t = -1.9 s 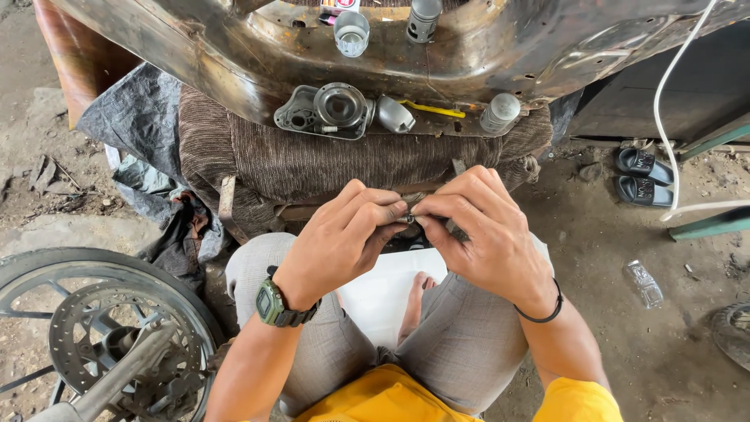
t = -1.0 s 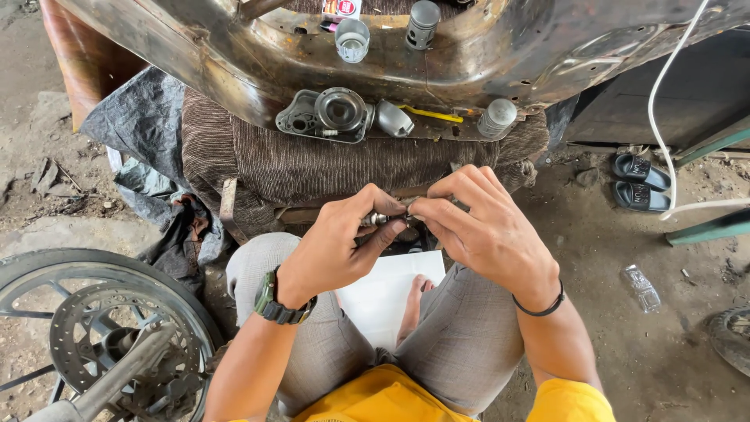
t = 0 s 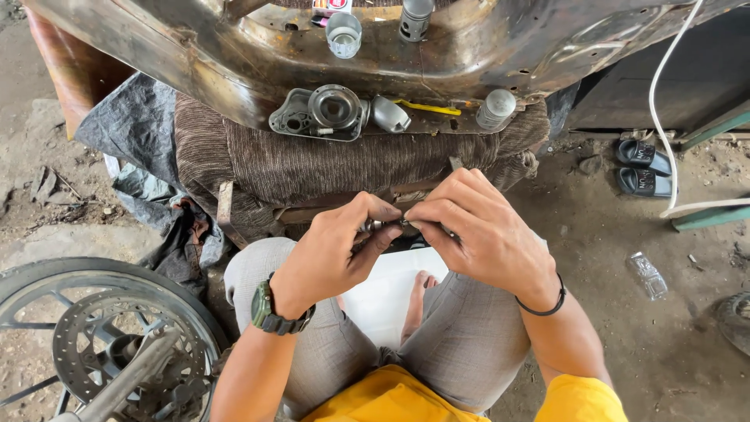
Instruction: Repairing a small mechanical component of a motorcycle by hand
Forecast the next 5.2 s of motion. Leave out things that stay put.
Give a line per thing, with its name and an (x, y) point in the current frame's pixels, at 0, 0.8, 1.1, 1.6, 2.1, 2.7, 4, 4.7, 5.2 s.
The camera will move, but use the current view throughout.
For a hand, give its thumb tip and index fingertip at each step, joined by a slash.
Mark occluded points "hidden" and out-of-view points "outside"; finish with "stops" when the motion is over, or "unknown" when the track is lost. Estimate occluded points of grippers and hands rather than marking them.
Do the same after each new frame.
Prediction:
spark plug: (380, 224) (398, 219) (380, 227) (376, 223) (378, 226) (374, 225) (386, 234) (399, 237) (405, 234)
left hand: (395, 227)/(393, 217) (400, 224)/(402, 231) (396, 229)/(395, 216) (394, 224)/(394, 218) (397, 227)/(397, 216) (396, 227)/(390, 222) (399, 239)/(392, 234) (401, 246)/(399, 246) (404, 239)/(405, 238)
right hand: (416, 214)/(408, 216) (418, 217)/(417, 214) (416, 218)/(411, 219) (408, 212)/(406, 211) (417, 219)/(412, 221) (409, 217)/(408, 216) (417, 225)/(414, 230) (417, 231)/(420, 230) (419, 236)/(423, 235)

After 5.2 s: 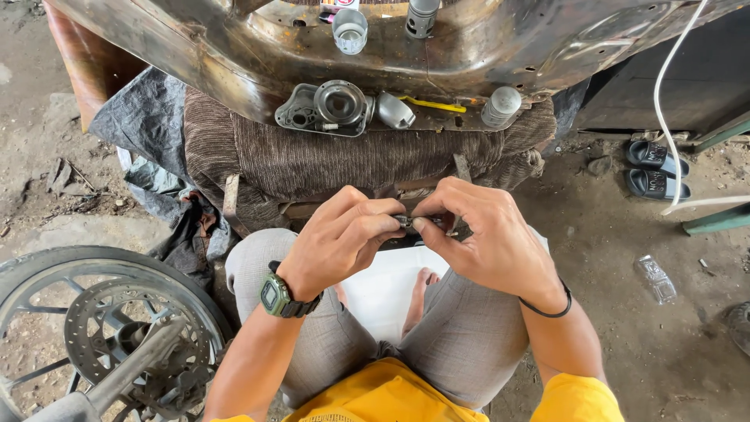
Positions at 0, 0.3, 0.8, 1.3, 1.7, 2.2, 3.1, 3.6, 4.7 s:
spark plug: (400, 220) (401, 227) (391, 219) (384, 222) (378, 223) (371, 227) (405, 212) (438, 184) (439, 203)
thin metal wire pick: hidden hidden hidden hidden hidden hidden (443, 215) (496, 186) (474, 202)
left hand: (399, 226)/(399, 225) (397, 225)/(399, 231) (394, 227)/(388, 222) (394, 226)/(388, 222) (393, 228)/(385, 224) (385, 229)/(378, 227) (427, 214)/(424, 212) (448, 193)/(447, 177) (467, 208)/(463, 198)
right hand: (413, 222)/(418, 222) (420, 222)/(417, 224) (412, 213)/(407, 214) (414, 211)/(403, 215) (413, 214)/(404, 218) (400, 222)/(393, 221) (457, 206)/(445, 211) (507, 185)/(503, 183) (490, 202)/(481, 195)

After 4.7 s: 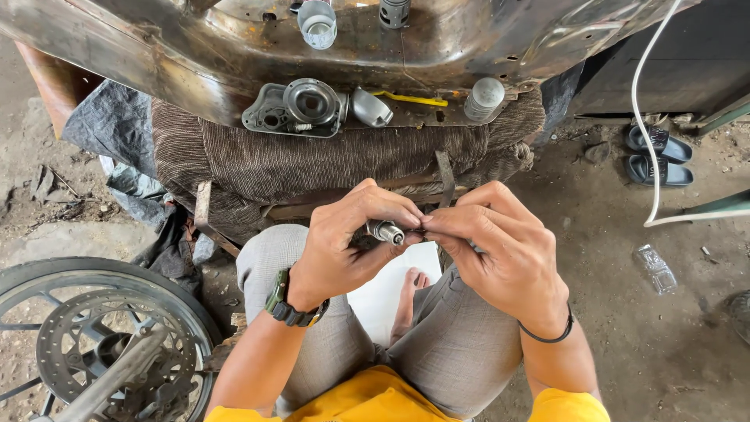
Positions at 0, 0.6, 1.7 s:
thin metal wire pick: (422, 230) (414, 229) (426, 211)
left hand: (416, 235)/(410, 226) (395, 221)/(403, 226) (398, 216)/(403, 217)
right hand: (437, 231)/(429, 222) (428, 233)/(423, 222) (419, 213)/(418, 205)

